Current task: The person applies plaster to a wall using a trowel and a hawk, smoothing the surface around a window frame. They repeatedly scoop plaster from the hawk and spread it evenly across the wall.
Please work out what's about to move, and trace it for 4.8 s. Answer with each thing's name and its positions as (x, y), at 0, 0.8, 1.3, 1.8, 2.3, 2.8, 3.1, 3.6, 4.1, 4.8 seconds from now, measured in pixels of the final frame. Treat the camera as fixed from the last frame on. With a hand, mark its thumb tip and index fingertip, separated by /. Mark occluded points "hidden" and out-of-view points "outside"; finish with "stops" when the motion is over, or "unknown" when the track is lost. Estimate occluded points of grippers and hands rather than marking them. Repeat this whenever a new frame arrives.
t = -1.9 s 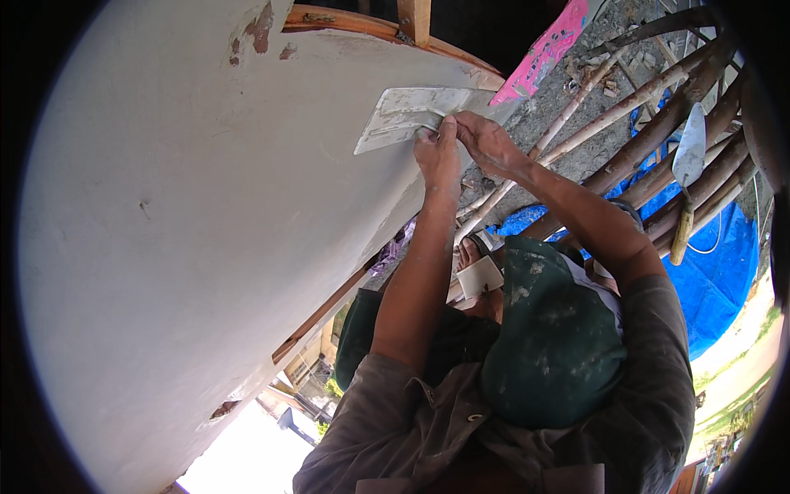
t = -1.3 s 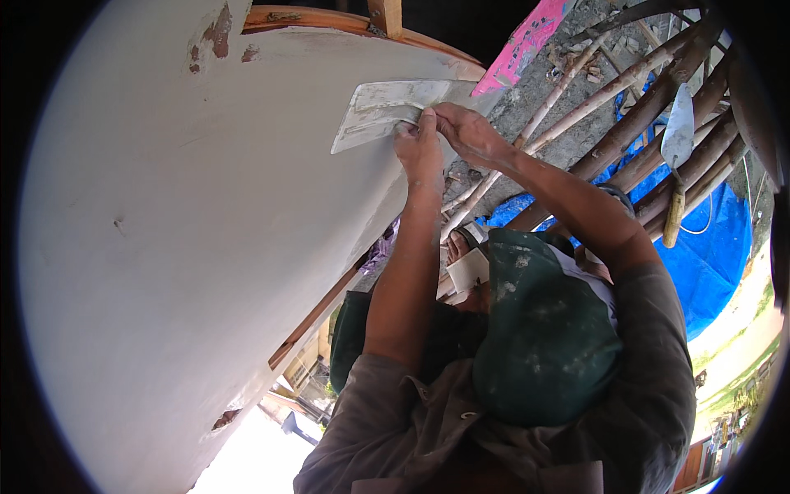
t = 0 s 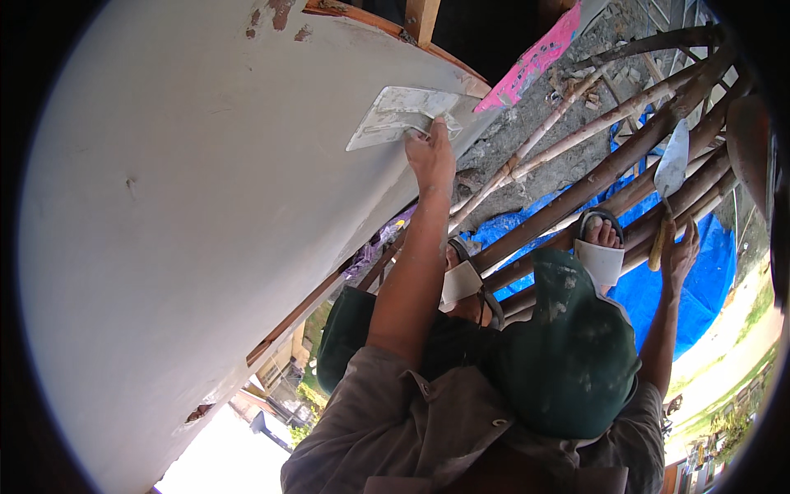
pointed trowel with wooden handle: (668, 183) (526, 138) (514, 131) (510, 131) (562, 191) (626, 194) (618, 197) (615, 196) (611, 197) (544, 182)
right hand: (673, 218)/(689, 213) (546, 146)/(554, 145) (530, 135)/(538, 137) (528, 133)/(536, 135) (585, 202)/(586, 203) (642, 220)/(641, 217) (634, 222)/(632, 219) (631, 220)/(630, 217) (627, 222)/(628, 218) (577, 201)/(576, 194)

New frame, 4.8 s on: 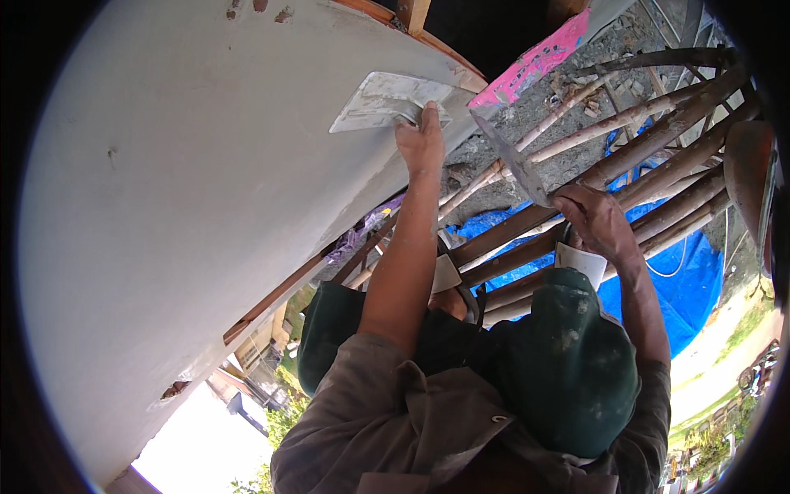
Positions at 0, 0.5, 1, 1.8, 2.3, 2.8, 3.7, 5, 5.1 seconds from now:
pointed trowel with wooden handle: (530, 180) (482, 152) (505, 130) (501, 129) (496, 131) (493, 138) (505, 131) (487, 145) (480, 157)
right hand: (562, 203)/(561, 196) (518, 168)/(523, 169) (524, 137)/(532, 141) (517, 138)/(525, 139) (521, 142)/(529, 147) (528, 157)/(538, 157) (530, 141)/(537, 144) (526, 169)/(532, 169) (526, 179)/(531, 173)

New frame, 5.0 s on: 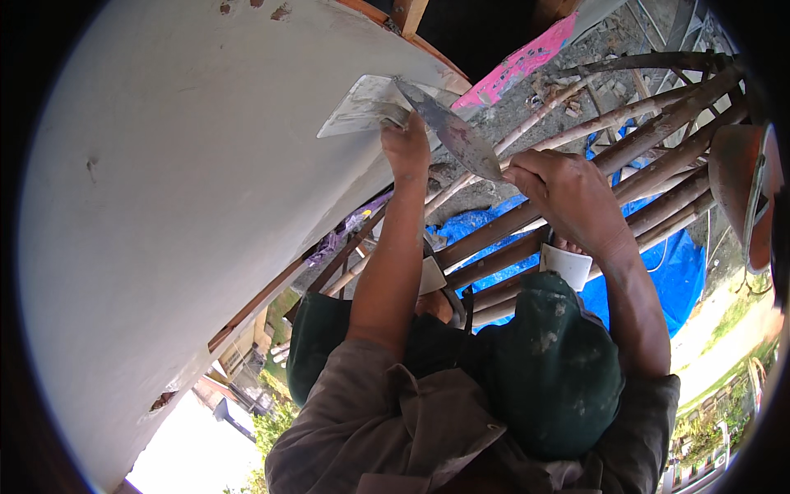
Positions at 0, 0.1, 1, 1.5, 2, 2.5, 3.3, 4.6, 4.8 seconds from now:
pointed trowel with wooden handle: (475, 151) (468, 163) (483, 131) (480, 138) (482, 169) (615, 223) (605, 219) (591, 205) (595, 206)
right hand: (514, 175)/(520, 174) (516, 184)/(519, 178) (498, 138)/(508, 142) (505, 149)/(513, 155) (528, 193)/(535, 191) (627, 241)/(613, 255) (614, 247)/(604, 249) (600, 234)/(590, 238) (603, 236)/(593, 240)

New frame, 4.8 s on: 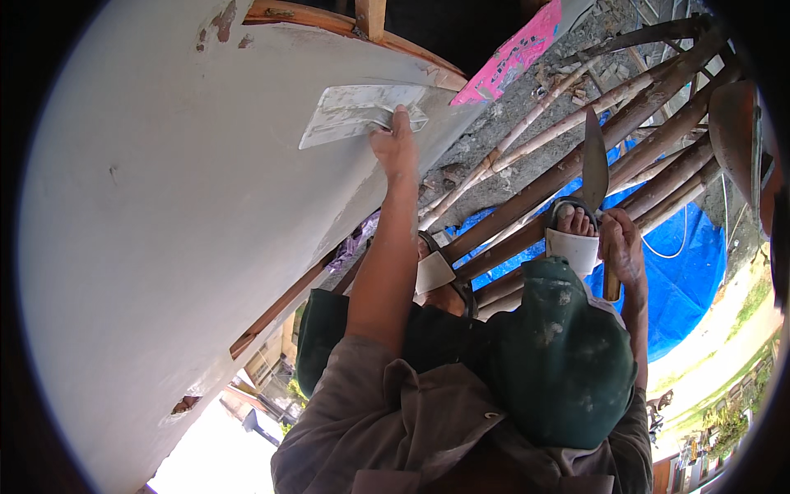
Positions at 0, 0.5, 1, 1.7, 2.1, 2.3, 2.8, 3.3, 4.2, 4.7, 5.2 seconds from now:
pointed trowel with wooden handle: (596, 185) (593, 187) (592, 188) (592, 186) (590, 186) (585, 184) (573, 184) (486, 128) (476, 123) (484, 132) (502, 149)
right hand: (608, 215)/(598, 221) (607, 218)/(596, 223) (604, 216)/(597, 222) (606, 217)/(598, 221) (604, 216)/(597, 221) (600, 215)/(594, 220) (589, 215)/(586, 216) (508, 139)/(518, 136) (497, 135)/(509, 132) (504, 142)/(514, 142) (519, 161)/(527, 160)

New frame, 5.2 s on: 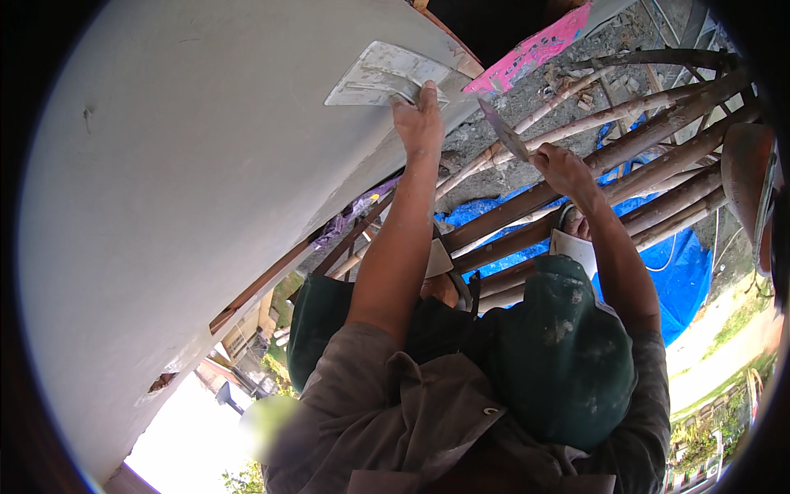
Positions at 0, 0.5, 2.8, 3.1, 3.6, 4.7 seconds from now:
pointed trowel with wooden handle: (516, 143) (520, 144) (494, 115) (496, 115) (496, 114) (506, 123)
right hand: (533, 158)/(539, 157) (536, 160)/(543, 157) (518, 125)/(527, 128) (518, 127)/(528, 129) (522, 127)/(531, 129) (534, 139)/(541, 140)

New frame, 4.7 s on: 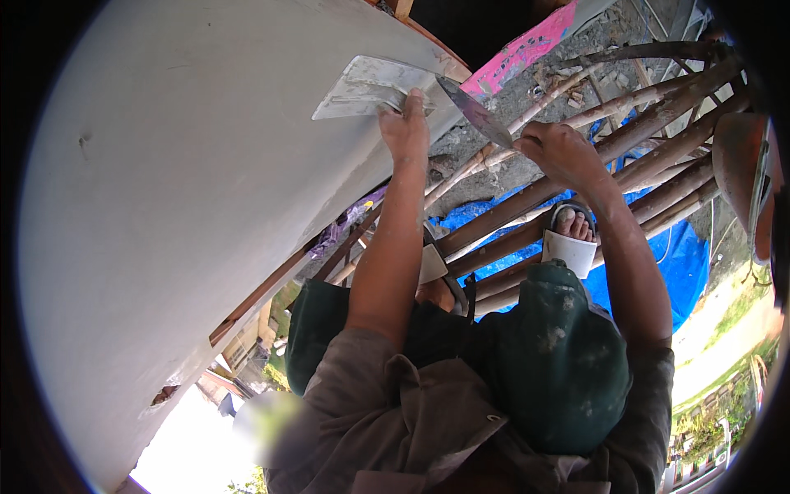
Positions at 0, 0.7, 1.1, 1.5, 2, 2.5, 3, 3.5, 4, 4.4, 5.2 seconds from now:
rectangular steel plastering trowel: (374, 89) (371, 88) (375, 89) (365, 89) (300, 89) (299, 93) (290, 89) (294, 86) stops
pointed trowel with wooden handle: (492, 127) (481, 119) (485, 132) (590, 200) (580, 181) (574, 185) (567, 186) (534, 178) (464, 132) stops
left hand: (416, 92)/(404, 92) (409, 91)/(403, 93) (417, 92)/(403, 92) (405, 94)/(390, 96) (359, 86)/(349, 92) (361, 91)/(350, 93) (355, 88)/(346, 93) (357, 85)/(345, 89) (359, 82)/(353, 89) stops
right hand: (521, 142)/(529, 142) (505, 129)/(513, 129) (541, 159)/(545, 149) (609, 224)/(607, 222) (600, 201)/(597, 199) (596, 213)/(592, 210) (587, 211)/(583, 209) (551, 187)/(550, 184) (505, 154)/(508, 149) stops

